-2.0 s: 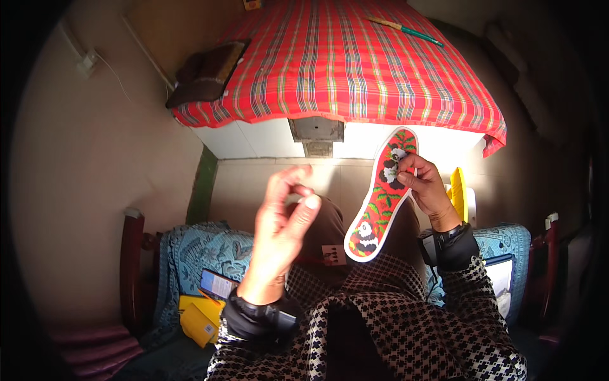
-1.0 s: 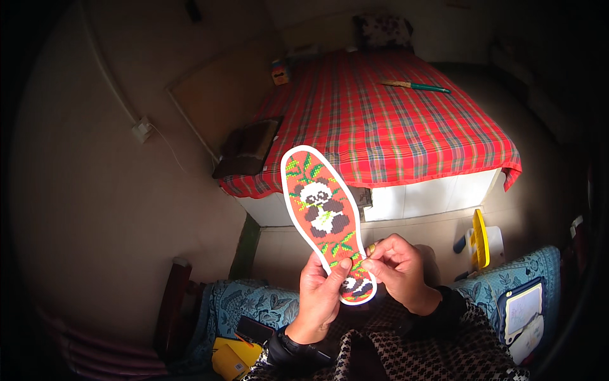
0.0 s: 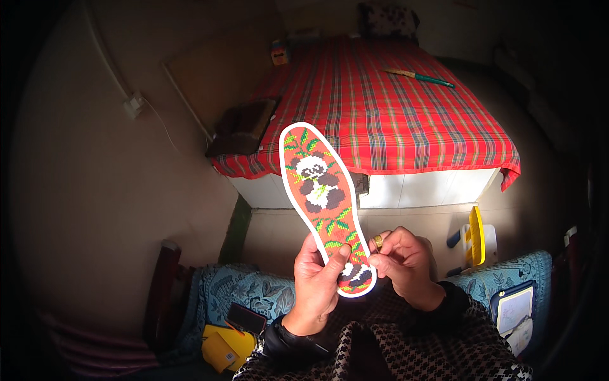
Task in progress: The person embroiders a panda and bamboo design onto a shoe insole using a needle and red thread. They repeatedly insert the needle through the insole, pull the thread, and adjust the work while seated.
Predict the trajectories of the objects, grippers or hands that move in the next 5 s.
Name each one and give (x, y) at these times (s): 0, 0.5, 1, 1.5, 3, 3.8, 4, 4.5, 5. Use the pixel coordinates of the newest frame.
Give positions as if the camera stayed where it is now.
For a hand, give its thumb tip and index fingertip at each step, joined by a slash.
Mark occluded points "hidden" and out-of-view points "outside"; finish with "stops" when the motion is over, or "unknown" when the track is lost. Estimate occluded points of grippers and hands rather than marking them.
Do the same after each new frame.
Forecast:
panda-embroidered shoe insole: (328, 209) (333, 203) (332, 204) (327, 210) (313, 224) (318, 218) (319, 216) (334, 227) (331, 226)
sewing needle with red thread: hidden hidden hidden hidden (313, 258) (334, 258) (352, 244) hidden hidden
left hand: (346, 247)/(336, 224) (364, 262)/(346, 231) (353, 256)/(342, 233) (336, 252)/(330, 230) (299, 239)/(340, 216) (312, 245)/(322, 213) (328, 255)/(323, 224) (346, 267)/(347, 251) (345, 265)/(346, 249)
right hand: (374, 258)/(383, 254) (372, 260)/(386, 254) (368, 266)/(381, 260) (365, 269)/(378, 263) (347, 283)/(329, 261) (365, 273)/(355, 259) (373, 245)/(365, 240) (368, 239)/(364, 243) (364, 243)/(359, 243)

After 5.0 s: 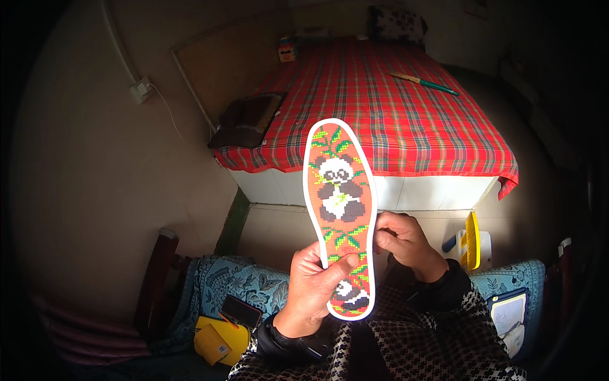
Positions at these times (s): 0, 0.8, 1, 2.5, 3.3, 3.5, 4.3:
panda-embroidered shoe insole: (343, 217) (314, 222) (316, 223) (326, 214) (333, 217) (334, 216) (311, 208)
sewing needle with red thread: hidden (348, 244) (332, 248) (343, 248) hidden hidden (455, 203)
left hand: (355, 257)/(356, 241) (310, 231)/(351, 213) (314, 231)/(356, 215) (324, 234)/(334, 211) (349, 255)/(349, 241) (350, 251)/(350, 238) (335, 235)/(334, 226)
right hand: (371, 237)/(366, 237) (379, 261)/(365, 242) (366, 266)/(354, 251) (373, 255)/(365, 242) (363, 236)/(359, 237) (365, 234)/(361, 236) (437, 220)/(446, 205)

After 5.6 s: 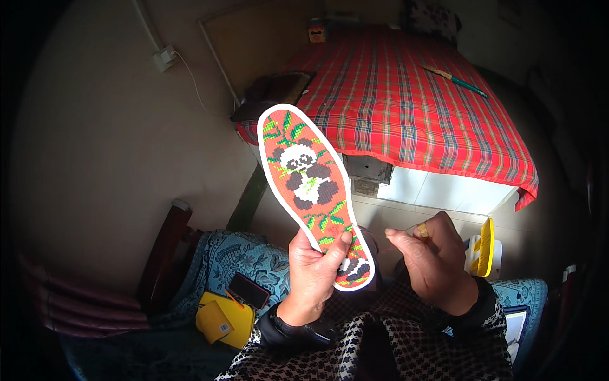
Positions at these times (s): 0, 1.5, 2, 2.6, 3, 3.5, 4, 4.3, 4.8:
panda-embroidered shoe insole: (318, 197) (337, 191) (330, 198) (330, 194) (349, 193) (355, 192) (359, 194) (353, 193) (330, 190)
sewing needle with red thread: (411, 228) (375, 230) (373, 228) (375, 227) (378, 230) (399, 210) (415, 193) (468, 183) (486, 256)
left hand: (347, 232)/(338, 212) (359, 232)/(350, 215) (356, 231)/(349, 209) (360, 232)/(350, 210) (370, 236)/(363, 219) (373, 240)/(373, 220) (379, 244)/(379, 221) (374, 242)/(369, 217) (354, 236)/(348, 211)
right hand: (405, 247)/(398, 231) (394, 256)/(393, 236) (397, 255)/(393, 234) (397, 256)/(396, 233) (392, 256)/(394, 240) (389, 225)/(378, 224) (433, 188)/(429, 196) (480, 179)/(477, 177) (494, 246)/(494, 244)

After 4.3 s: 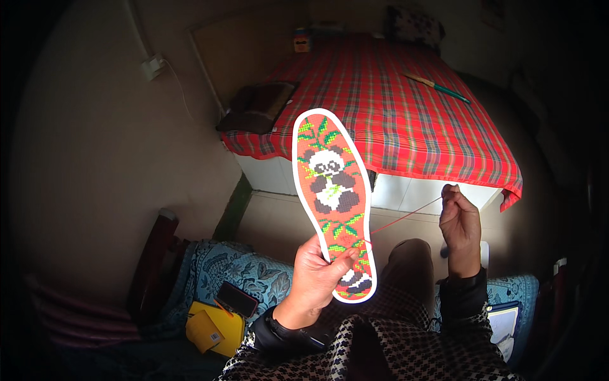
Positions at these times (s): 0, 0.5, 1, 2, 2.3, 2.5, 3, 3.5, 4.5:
panda-embroidered shoe insole: (336, 205) (313, 202) (319, 204) (315, 218) (315, 217) (320, 215) (334, 214) stops
sewing needle with red thread: (447, 192) (468, 261) (442, 199) (316, 250) (317, 251) (335, 251) (367, 234) hidden hidden
left hand: (356, 251)/(351, 227) (337, 245)/(331, 222) (337, 238)/(333, 217) (328, 243)/(358, 223) (326, 240)/(354, 223) (317, 234)/(337, 222) (347, 250)/(348, 230) unknown
right hand: (459, 189)/(456, 186) (475, 251)/(475, 249) (447, 201)/(445, 201) (349, 273)/(336, 253) (347, 272)/(339, 253) (367, 262)/(353, 248) (374, 233)/(367, 232) (371, 230)/(365, 231) (369, 236)/(365, 236)

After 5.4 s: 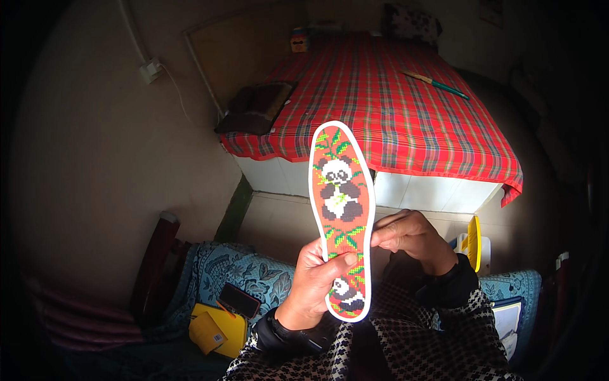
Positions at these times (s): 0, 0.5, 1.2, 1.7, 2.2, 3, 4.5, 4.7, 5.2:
panda-embroidered shoe insole: (343, 219) (345, 217) (354, 221) (355, 225) (356, 227) (361, 230) (341, 205) (341, 205) (335, 204)
sewing needle with red thread: hidden hidden hidden hidden hidden hidden (415, 205) (423, 194) (423, 191)
left hand: (354, 259)/(357, 235) (357, 255)/(360, 235) (358, 261)/(367, 236) (357, 264)/(368, 239) (357, 266)/(370, 243) (356, 272)/(370, 245) (361, 242)/(361, 228) (360, 241)/(360, 227) (352, 236)/(353, 226)
right hand: (382, 245)/(365, 239) (384, 245)/(371, 239) (392, 252)/(377, 245) (389, 254)/(375, 248) (391, 256)/(376, 252) (386, 260)/(371, 253) (416, 204)/(408, 202) (420, 187)/(407, 187) (413, 200)/(410, 192)

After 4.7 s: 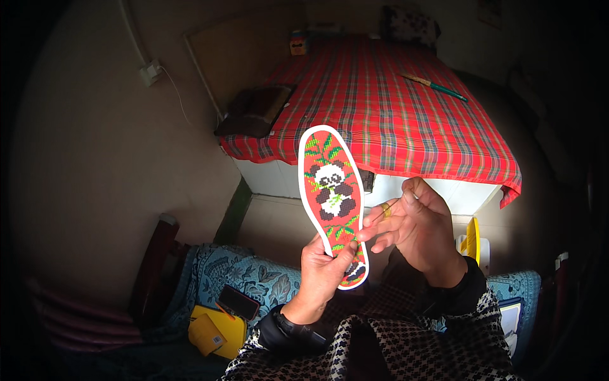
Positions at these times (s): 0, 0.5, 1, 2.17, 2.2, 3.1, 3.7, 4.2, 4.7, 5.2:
panda-embroidered shoe insole: (335, 207) (329, 206) (262, 215) (298, 215) (298, 215) (335, 212) (326, 217) (330, 218) (304, 215) (324, 221)
sewing needle with red thread: (414, 195) (413, 192) hidden (341, 252) (341, 252) (343, 250) hidden hidden (455, 192) (448, 193)
left hand: (354, 242)/(354, 228) (346, 237)/(347, 227) (276, 230)/(275, 225) (324, 254)/(313, 230) (324, 254)/(313, 230) (338, 257)/(332, 238) (340, 265)/(343, 245) (342, 266)/(347, 245) (321, 252)/(320, 233) (334, 248)/(338, 237)
right hand: (411, 188)/(398, 188) (403, 200)/(401, 193) (558, 162)/(555, 154) (363, 267)/(355, 251) (363, 266)/(355, 251) (353, 268)/(354, 254) (361, 238)/(353, 242) (362, 234)/(355, 242) (465, 191)/(465, 190) (450, 199)/(447, 200)

